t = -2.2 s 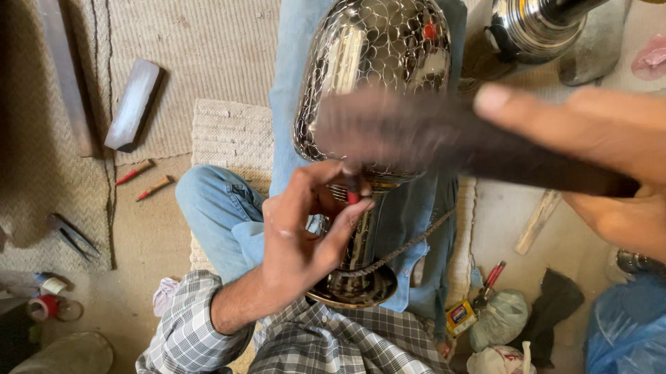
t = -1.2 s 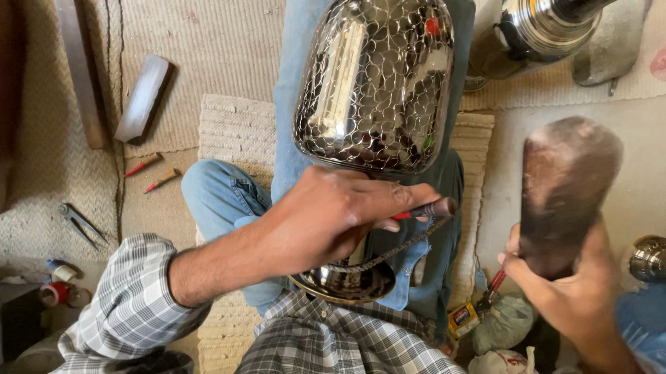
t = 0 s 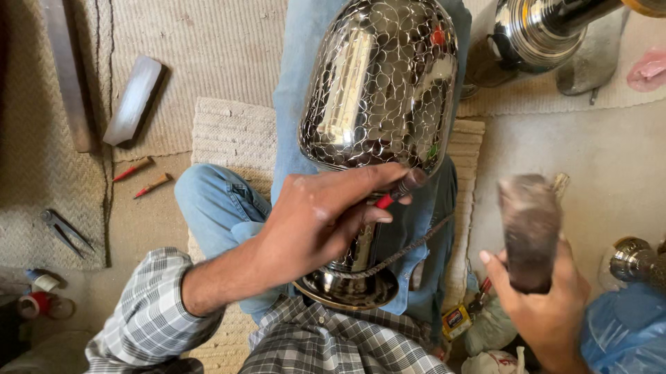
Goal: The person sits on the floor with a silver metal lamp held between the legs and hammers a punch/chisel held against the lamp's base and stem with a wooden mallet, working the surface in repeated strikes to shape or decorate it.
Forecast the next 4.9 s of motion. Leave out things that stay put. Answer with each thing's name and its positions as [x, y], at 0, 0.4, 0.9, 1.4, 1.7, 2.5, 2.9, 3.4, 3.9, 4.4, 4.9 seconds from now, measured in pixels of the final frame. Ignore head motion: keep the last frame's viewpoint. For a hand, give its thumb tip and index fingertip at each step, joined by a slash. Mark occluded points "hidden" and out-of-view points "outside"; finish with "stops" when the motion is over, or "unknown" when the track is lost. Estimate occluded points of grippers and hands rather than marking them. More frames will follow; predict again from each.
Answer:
dark wooden mallet bar: [531, 234] [625, 225] [496, 133] [457, 149] [449, 129] [468, 160] [468, 169] [507, 132] [437, 166] [427, 167] [430, 156]
red-banded metal chisel: [393, 194] [404, 200] [386, 193] [359, 192] [350, 198] [353, 199] [367, 203] [360, 198] [347, 207] [353, 209] [343, 200]
left hand: [374, 209]/[413, 174] [357, 218]/[417, 171] [361, 210]/[392, 159] [365, 206]/[359, 168] [364, 211]/[345, 179] [370, 211]/[347, 179] [369, 213]/[366, 179] [362, 216]/[368, 173] [358, 216]/[349, 182] [362, 220]/[354, 184] [364, 218]/[345, 180]
right hand: [490, 259]/[549, 231] [534, 234]/[561, 232] [520, 216]/[512, 135] [530, 179]/[481, 100] [530, 159]/[461, 88] [541, 182]/[480, 113] [533, 202]/[497, 116] [535, 193]/[537, 114] [512, 190]/[476, 104] [510, 187]/[468, 96] [511, 185]/[453, 115]

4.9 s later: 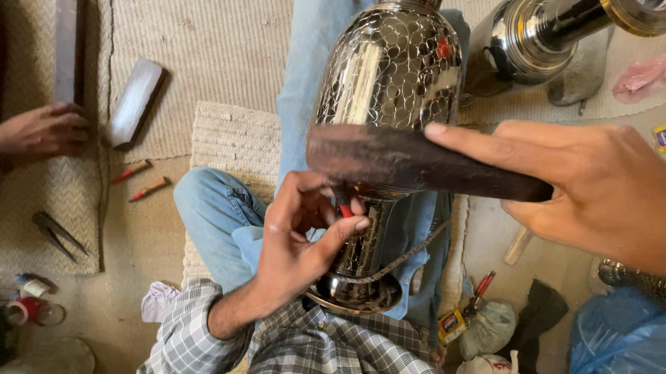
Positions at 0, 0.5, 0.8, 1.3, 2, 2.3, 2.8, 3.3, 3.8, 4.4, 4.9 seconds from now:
dark wooden mallet bar: [429, 163] [476, 145] [467, 205] [567, 266] [544, 345] [528, 327] [476, 277] [501, 336] [446, 274] [461, 217] [449, 149]
red-banded metal chisel: [343, 206] [367, 212] [383, 223] [409, 251] [400, 284] [419, 245] [398, 257] [390, 269] [395, 261] [332, 208] [329, 216]
left hand: [365, 224]/[346, 185] [371, 228]/[378, 187] [367, 230]/[407, 199] [359, 238]/[426, 242] [359, 265]/[431, 283] [378, 241]/[439, 239] [378, 262]/[434, 260] [357, 253]/[421, 270] [347, 255]/[427, 259] [347, 223]/[333, 180] [342, 229]/[325, 195]
right hand: [507, 192]/[452, 124] [516, 217]/[503, 166] [506, 242]/[525, 170] [491, 277]/[505, 261] [487, 307]/[509, 292] [451, 282]/[474, 285] [418, 280]/[432, 278] [449, 295]/[461, 302] [449, 282]/[479, 283] [457, 249]/[497, 217] [496, 216]/[477, 156]

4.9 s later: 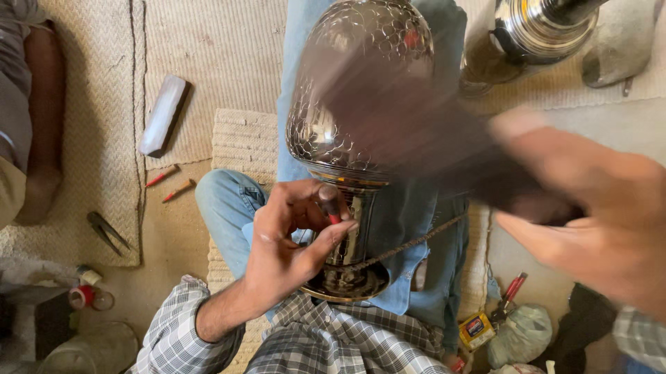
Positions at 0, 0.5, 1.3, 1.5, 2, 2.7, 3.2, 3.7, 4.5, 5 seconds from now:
dark wooden mallet bar: [447, 140] [456, 188] [526, 250] [454, 262] [444, 271] [443, 277] [478, 260] [520, 235] [420, 201] [460, 201]
red-banded metal chisel: [332, 212] [357, 212] [387, 244] [381, 251] [382, 254] [395, 263] [392, 246] [395, 237] [370, 227] [355, 221]
left hand: [346, 225]/[327, 191] [354, 227]/[362, 188] [346, 244]/[409, 231] [346, 248]/[412, 241] [361, 252]/[414, 254] [375, 271]/[426, 258] [369, 257]/[417, 237] [349, 250]/[405, 215] [338, 231]/[316, 213] [353, 230]/[362, 196]
right hand: [506, 209]/[473, 145] [517, 228]/[489, 156] [477, 278]/[517, 257] [463, 282]/[500, 263] [442, 289]/[476, 271] [436, 288]/[460, 279] [444, 281]/[485, 255] [459, 266]/[473, 241] [521, 236]/[485, 188] [517, 233]/[507, 171]

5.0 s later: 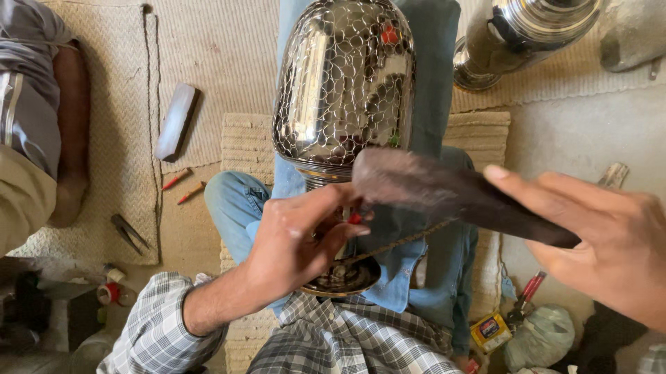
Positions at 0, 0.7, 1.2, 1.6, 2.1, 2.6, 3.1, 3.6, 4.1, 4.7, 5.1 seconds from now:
dark wooden mallet bar: [465, 195] [506, 231] [477, 221] [555, 159] [421, 198] [422, 182] [417, 206] [473, 145] [449, 186] [534, 217] [456, 253]
red-banded metal chisel: [355, 217] [396, 226] [338, 211] [345, 217] [332, 229] [318, 223] [325, 223] [333, 224] [350, 220] [388, 237] [398, 252]
left hand: [354, 226]/[361, 192] [382, 250]/[420, 213] [344, 231]/[347, 189] [346, 235]/[354, 193] [341, 235]/[323, 224] [337, 235]/[308, 211] [337, 234]/[310, 220] [343, 236]/[329, 213] [347, 233]/[351, 199] [372, 255]/[411, 219] [378, 264]/[428, 242]
right hand: [528, 227]/[512, 162] [466, 276]/[491, 245] [461, 256]/[505, 215] [497, 226]/[555, 176] [511, 225]/[451, 163] [523, 218]/[456, 155] [522, 229]/[448, 171] [521, 209]/[521, 129] [493, 233]/[479, 156] [479, 263]/[505, 235] [454, 282]/[482, 258]

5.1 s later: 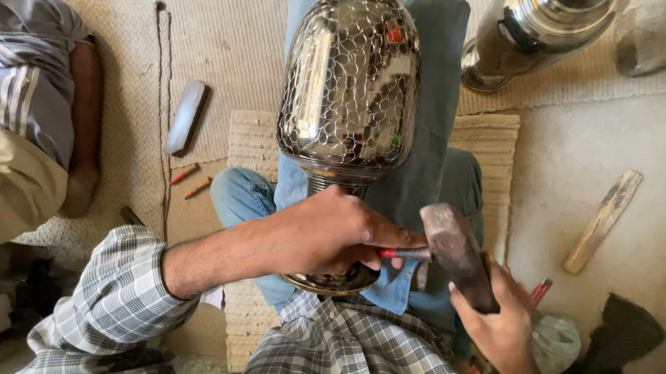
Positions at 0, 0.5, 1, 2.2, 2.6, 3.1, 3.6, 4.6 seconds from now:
dark wooden mallet bar: [460, 258] [467, 288] [488, 277] [509, 209] [486, 203] stops
red-banded metal chisel: [400, 253] [399, 275] [408, 261] [255, 137] [225, 147] [249, 150] [232, 206] [288, 195]
left hand: [379, 265]/[431, 245] [376, 285]/[436, 281] [384, 269]/[441, 261] [269, 158]/[276, 125] [230, 141]/[220, 122] [248, 149]/[247, 131] [260, 192]/[242, 190] [315, 201]/[299, 176]
right hand: [457, 286]/[487, 263] [451, 299]/[468, 296] [447, 294]/[487, 280] [477, 237]/[525, 212] [493, 213]/[515, 186] [503, 278]/[513, 265] [397, 275]/[403, 256] [367, 291]/[378, 277]

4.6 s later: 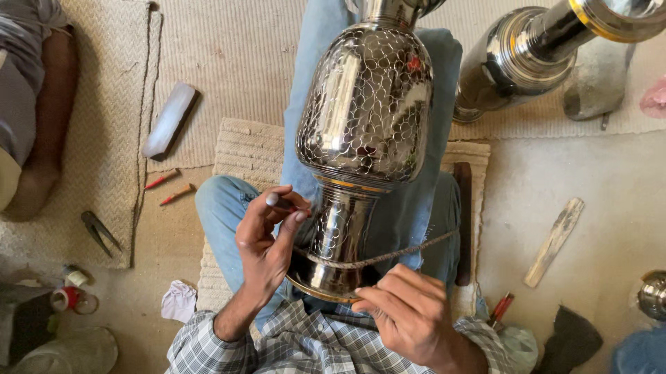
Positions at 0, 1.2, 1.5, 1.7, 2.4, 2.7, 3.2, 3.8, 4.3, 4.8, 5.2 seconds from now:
dark wooden mallet bar: [463, 223] [563, 222] [590, 277] [600, 332] [497, 243] [506, 216] [508, 165] [439, 171] [445, 181] [543, 185] [541, 241]
red-banded metal chisel: [277, 206] [405, 239] [410, 250] [411, 252] [412, 245] [395, 229] [386, 222] [353, 208] [359, 216] [396, 225] [413, 248]
left hand: [303, 213]/[290, 187] [385, 248]/[434, 227] [389, 255]/[440, 239] [387, 259]/[443, 247] [362, 242]/[436, 232] [366, 234]/[415, 212] [361, 239]/[395, 195] [367, 224]/[353, 186] [370, 231]/[359, 194] [375, 239]/[413, 204] [374, 243]/[436, 240]
right hand: [354, 303]/[365, 290] [505, 270]/[540, 243] [506, 293]/[565, 252] [546, 309]/[557, 301] [505, 274]/[532, 242] [511, 259]/[527, 222] [518, 236]/[519, 171] [516, 209]/[478, 141] [518, 211]/[485, 137] [521, 256]/[536, 204] [508, 278]/[543, 249]

